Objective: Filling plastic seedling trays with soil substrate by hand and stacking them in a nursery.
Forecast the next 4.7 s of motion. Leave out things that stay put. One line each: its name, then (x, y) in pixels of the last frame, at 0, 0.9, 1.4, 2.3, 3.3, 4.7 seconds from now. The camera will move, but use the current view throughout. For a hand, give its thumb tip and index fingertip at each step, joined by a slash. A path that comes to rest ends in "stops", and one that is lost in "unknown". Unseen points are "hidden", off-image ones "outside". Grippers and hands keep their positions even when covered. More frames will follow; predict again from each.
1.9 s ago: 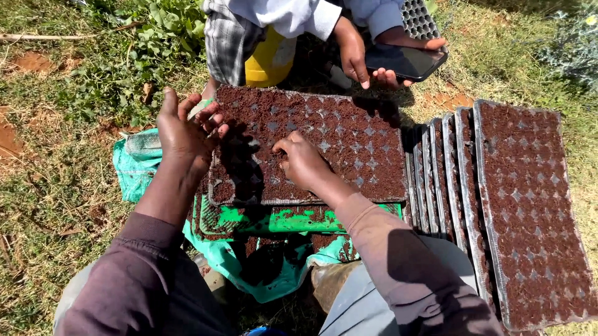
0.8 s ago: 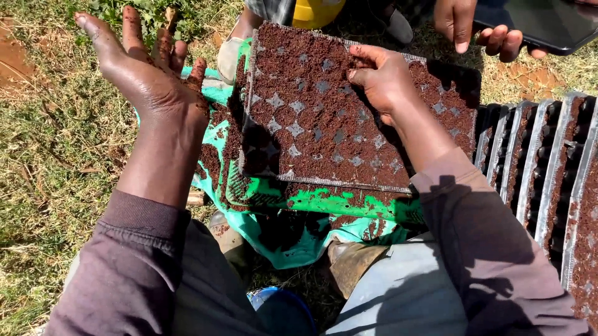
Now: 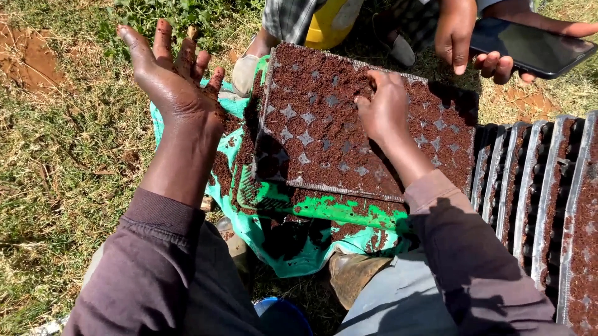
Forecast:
left hand: (118, 39)/(139, 22) (127, 40)/(176, 39) (126, 41)/(172, 38) (119, 40)/(164, 37) (168, 28)/(201, 34) (36, 52)/(95, 37)
right hand: (357, 98)/(370, 72) (360, 75)/(354, 62) (357, 109)/(343, 79) (361, 72)/(347, 53) (339, 82)/(337, 61) (349, 97)/(318, 69)

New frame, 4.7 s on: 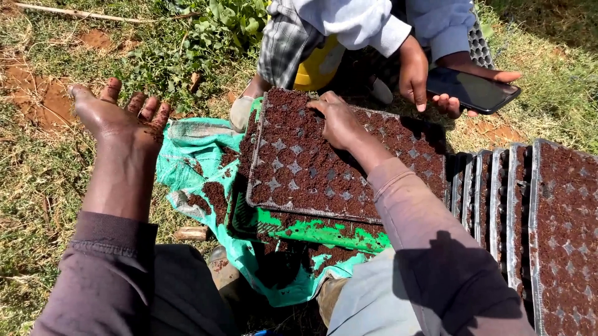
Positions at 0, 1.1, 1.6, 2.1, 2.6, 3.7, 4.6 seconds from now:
left hand: (72, 91)/(120, 79) (101, 79)/(147, 68) (109, 73)/(150, 67) (129, 66)/(172, 62) (148, 72)/(183, 70) (219, 109)/(239, 114) (256, 119)/(260, 127)
right hand: (336, 127)/(308, 105) (351, 188)/(326, 154) (349, 168)/(336, 143) (323, 205)/(312, 184) (328, 211)/(315, 197) (307, 205)/(294, 201) (348, 196)/(345, 170)

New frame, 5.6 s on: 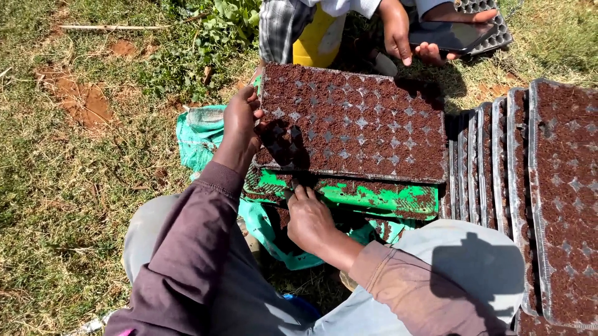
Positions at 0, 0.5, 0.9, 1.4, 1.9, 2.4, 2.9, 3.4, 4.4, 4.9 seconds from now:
left hand: (252, 86)/(257, 94) (253, 92)/(261, 98) (240, 90)/(251, 97) (249, 83)/(259, 90) (248, 76)/(260, 81) (248, 66)/(255, 81) (246, 69)/(249, 48) (243, 71)/(249, 74) (234, 69)/(242, 75) (240, 70)/(246, 74)
right hand: (295, 221)/(293, 200) (292, 212)/(291, 186) (381, 121)/(391, 106) (383, 106)/(377, 95) (381, 108)/(382, 79) (292, 235)/(282, 225) (275, 230)/(279, 235) (344, 161)/(339, 150) (392, 106)/(381, 83) (396, 85)/(387, 65)

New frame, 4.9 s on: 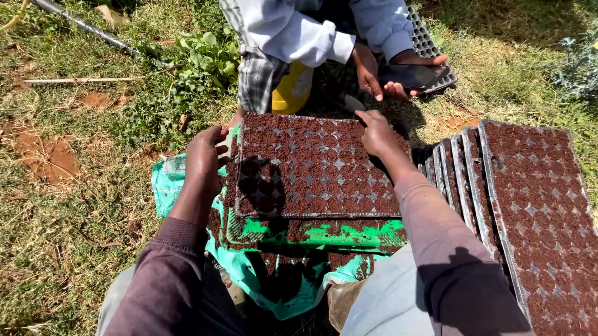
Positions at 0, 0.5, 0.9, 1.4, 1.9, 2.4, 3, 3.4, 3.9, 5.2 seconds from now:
left hand: (222, 129)/(228, 131) (223, 127)/(231, 129) (223, 129)/(231, 133) (235, 136)/(240, 142) (246, 146)/(242, 154) (261, 173)/(243, 166) (272, 168)/(253, 159) (275, 164)/(254, 156) (264, 166)/(246, 161) (255, 150)/(238, 159)
right hand: (367, 130)/(357, 112) (355, 166)/(355, 161) (337, 221)/(335, 218) (323, 219)/(328, 192) (279, 241)/(283, 211) (361, 178)/(357, 169) (292, 212)/(289, 207) (285, 234)/(291, 232) (355, 191)/(343, 167) (357, 150)/(341, 130)

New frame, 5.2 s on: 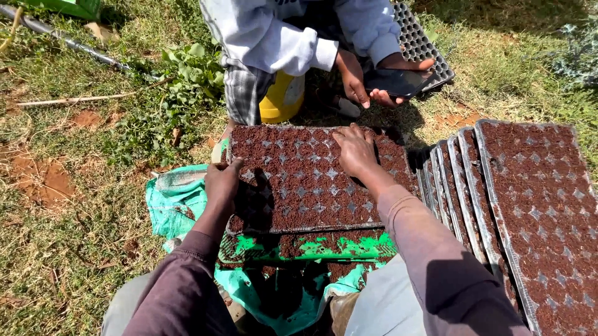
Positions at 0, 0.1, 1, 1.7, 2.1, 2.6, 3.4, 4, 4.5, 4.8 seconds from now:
soil-filled plastic seedling tray: (320, 178) (320, 178) (314, 181) (304, 177) (306, 189) (324, 216) (535, 248) (536, 234) (537, 223) (558, 213)
left hand: (246, 161)/(230, 170) (247, 161)/(231, 169) (223, 181)/(218, 172) (212, 173)/(205, 171) (209, 164)/(200, 163) (199, 124)/(195, 128) (549, 83)/(551, 88) (509, 88)/(515, 91) (563, 120)/(579, 92) (440, 125)/(432, 97)
right hand: (352, 155)/(335, 135) (355, 152)/(339, 132) (398, 169)/(405, 155) (384, 157)/(383, 170) (386, 170)/(383, 170) (464, 242)/(476, 211) outside outside (582, 333)/outside outside

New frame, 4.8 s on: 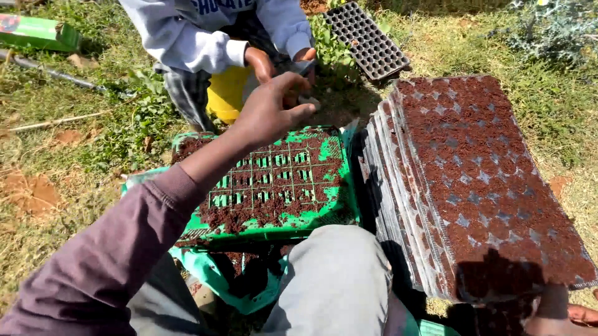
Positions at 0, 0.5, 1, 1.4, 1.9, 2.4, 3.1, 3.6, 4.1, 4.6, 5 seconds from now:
soil-filled plastic seedling tray: (481, 182) (443, 162) stops
left hand: (314, 110)/(308, 86) (192, 179)/(187, 171) (195, 155)/(190, 144) (213, 165)/(217, 152) (219, 184)/(226, 176) (216, 212)/(222, 200) (195, 190)/(200, 183) (204, 190)/(212, 183) (212, 195)/(215, 185) (218, 197)/(224, 190) (222, 197)/(227, 191)
right hand: (551, 268)/(563, 274) (290, 157)/(297, 153) (296, 149)/(313, 140) (245, 169)/(245, 151) (255, 198)/(237, 185) (263, 204)/(257, 191) (281, 186)/(295, 169) (257, 179)/(262, 178) (266, 184)/(263, 178) (273, 191)/(258, 182) (277, 195)/(267, 191)

